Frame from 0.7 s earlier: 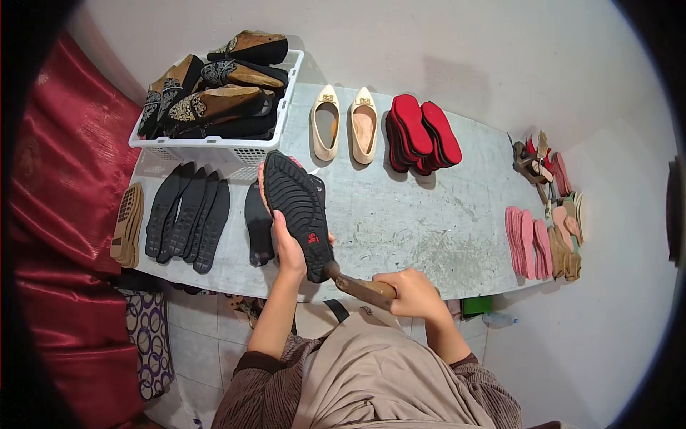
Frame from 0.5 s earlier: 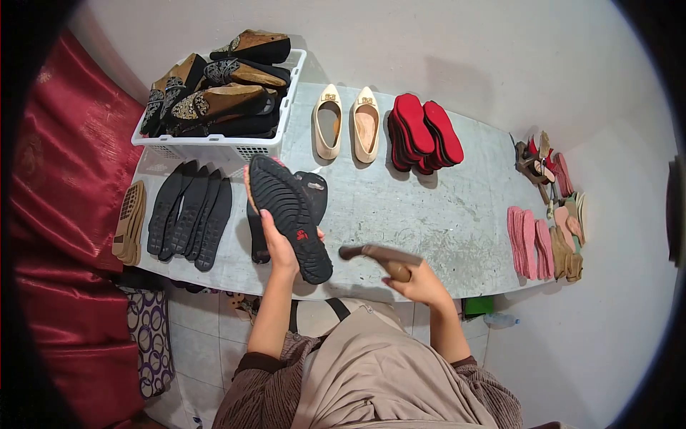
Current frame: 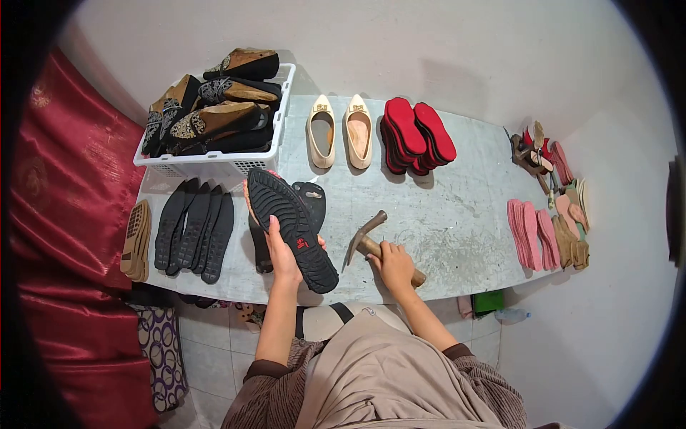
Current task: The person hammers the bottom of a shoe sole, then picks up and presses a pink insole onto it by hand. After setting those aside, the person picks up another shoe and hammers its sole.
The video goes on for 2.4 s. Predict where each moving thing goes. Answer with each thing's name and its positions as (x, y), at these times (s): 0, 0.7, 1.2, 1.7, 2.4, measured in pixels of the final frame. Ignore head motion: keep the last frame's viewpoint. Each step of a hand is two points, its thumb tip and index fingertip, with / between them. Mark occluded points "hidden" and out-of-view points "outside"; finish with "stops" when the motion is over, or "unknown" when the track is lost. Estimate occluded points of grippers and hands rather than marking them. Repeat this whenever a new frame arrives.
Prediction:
black shoe sole with pink insole: (292, 230) (330, 241) (381, 250) (477, 243) (482, 191)
hammer with wooden handle: (378, 253) (391, 241) stops
left hand: (268, 216)/(304, 223) (311, 222)/(315, 214) (342, 228)/(334, 215) (434, 239)/(434, 230) (465, 166)/(467, 163)
right hand: (370, 256)/(383, 250) (349, 286)/(345, 272) (412, 280)/(408, 271) (501, 253)/(501, 249) (495, 224)/(494, 212)

